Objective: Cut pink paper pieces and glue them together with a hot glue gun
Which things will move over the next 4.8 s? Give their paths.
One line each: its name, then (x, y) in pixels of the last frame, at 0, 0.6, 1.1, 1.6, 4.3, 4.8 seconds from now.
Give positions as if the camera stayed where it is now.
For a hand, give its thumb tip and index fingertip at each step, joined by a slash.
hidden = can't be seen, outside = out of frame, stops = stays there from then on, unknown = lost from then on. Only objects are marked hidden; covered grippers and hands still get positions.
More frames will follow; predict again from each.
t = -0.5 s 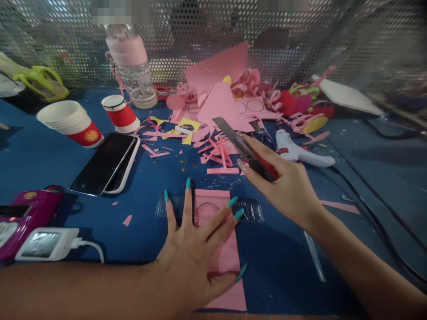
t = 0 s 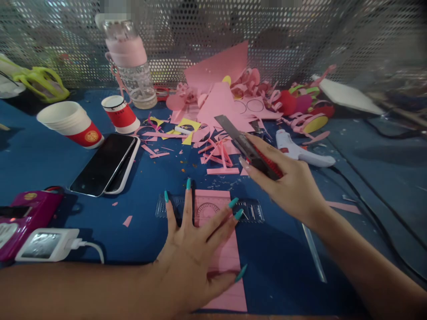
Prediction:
red and black utility knife: (251, 151) (262, 145) (270, 182) (257, 192) (284, 199) (300, 195)
right hand: (249, 165)/(245, 134) (256, 161)/(257, 130) (270, 189)/(252, 173) (257, 200)/(234, 188) (288, 194)/(265, 188) (299, 189)/(277, 177)

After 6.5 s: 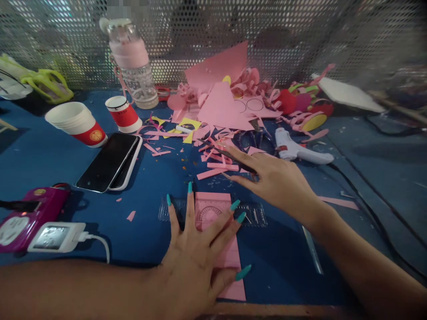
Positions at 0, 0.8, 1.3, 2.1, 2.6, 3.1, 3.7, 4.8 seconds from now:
red and black utility knife: (237, 161) (245, 150) (270, 176) (243, 195) (248, 191) (246, 191) stops
right hand: (232, 173)/(225, 144) (249, 159)/(237, 135) (268, 184)/(247, 170) (247, 201)/(222, 191) (251, 196)/(227, 186) stops

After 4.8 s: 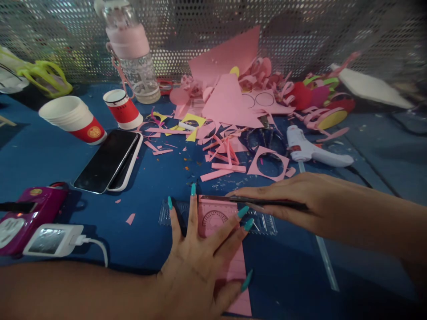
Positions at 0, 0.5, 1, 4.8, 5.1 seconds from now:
red and black utility knife: (255, 201) (255, 201) (254, 201) hidden (320, 211)
narrow pink paper strip: hidden hidden hidden (220, 198) (232, 196)

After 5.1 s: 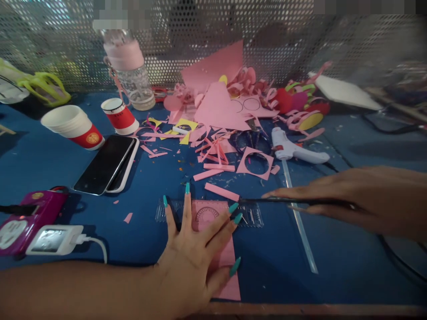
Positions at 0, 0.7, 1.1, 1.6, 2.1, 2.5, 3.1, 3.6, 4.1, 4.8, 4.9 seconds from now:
red and black utility knife: (297, 201) (228, 178) (239, 153) (237, 162) (269, 134) (253, 146) (252, 151) (246, 149) (245, 147) stops
clear plastic stencil ruler: (209, 214) (211, 220) (211, 210) (176, 189) (206, 198) (214, 210) (200, 215) stops
rectangular pink paper piece: (218, 249) (219, 249) (220, 236) (203, 208) (194, 198) (196, 204) stops
bunch of pink paper scraps: (213, 148) (213, 148) (213, 148) (213, 148) (213, 148) (213, 148) (217, 159) (216, 154) (204, 140) (167, 119) (167, 122)
left hand: (231, 264)/(237, 222) (231, 275)/(245, 233) (230, 254)/(246, 224) (213, 210)/(215, 182) (218, 221)/(228, 195) (220, 219)/(213, 183) (213, 171)/(233, 147) (200, 163)/(217, 159) (193, 146)/(206, 146) (172, 127)/(170, 118) (170, 128)/(169, 120)
right hand: (309, 188)/(299, 171) (228, 197)/(209, 158) (236, 169)/(234, 134) (240, 167)/(237, 139) (260, 150)/(259, 154) (253, 157)/(257, 152) (250, 157)/(256, 153) (246, 159)/(252, 154) stops

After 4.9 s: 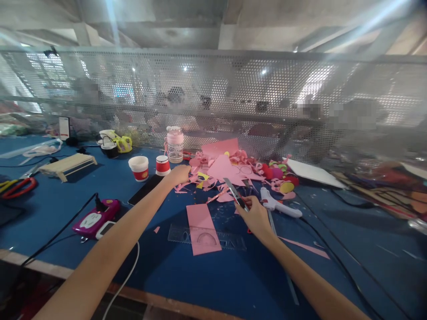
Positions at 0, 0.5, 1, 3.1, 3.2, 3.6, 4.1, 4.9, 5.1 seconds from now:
red and black utility knife: (236, 195) (237, 195) (235, 194) (241, 198) (244, 201) (246, 210) stops
large angular pink paper sheet: (223, 169) (223, 169) (223, 169) (227, 171) (226, 172) (228, 175) (230, 175) (202, 156) (220, 193)
left hand: (192, 176)/(192, 171) (201, 201)/(206, 182) (202, 226)/(207, 200) (217, 166)/(214, 160) (219, 166)/(215, 161) (222, 169)/(219, 165) (225, 169)/(222, 165) (194, 155)/(192, 153) (212, 188)/(210, 192)
right hand: (237, 202)/(243, 201) (238, 203)/(243, 201) (237, 202)/(242, 201) (243, 209)/(242, 197) (237, 206)/(238, 198) (218, 219)/(220, 207) (212, 251)/(210, 213) (214, 228)/(205, 213) (237, 211)/(231, 203)

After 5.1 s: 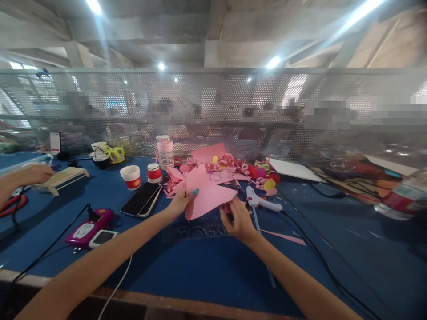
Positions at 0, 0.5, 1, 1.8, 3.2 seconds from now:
large angular pink paper sheet: (207, 194) (212, 221) (213, 223) (213, 224) (196, 218)
left hand: (199, 190)/(198, 194) (199, 206)/(196, 210) (199, 208)/(197, 206) (199, 206)/(198, 207) (202, 200)/(201, 199)
right hand: (221, 208)/(216, 202) (218, 176)/(217, 171) (204, 170)/(205, 167) (207, 174)/(204, 170) (205, 223)/(193, 221)

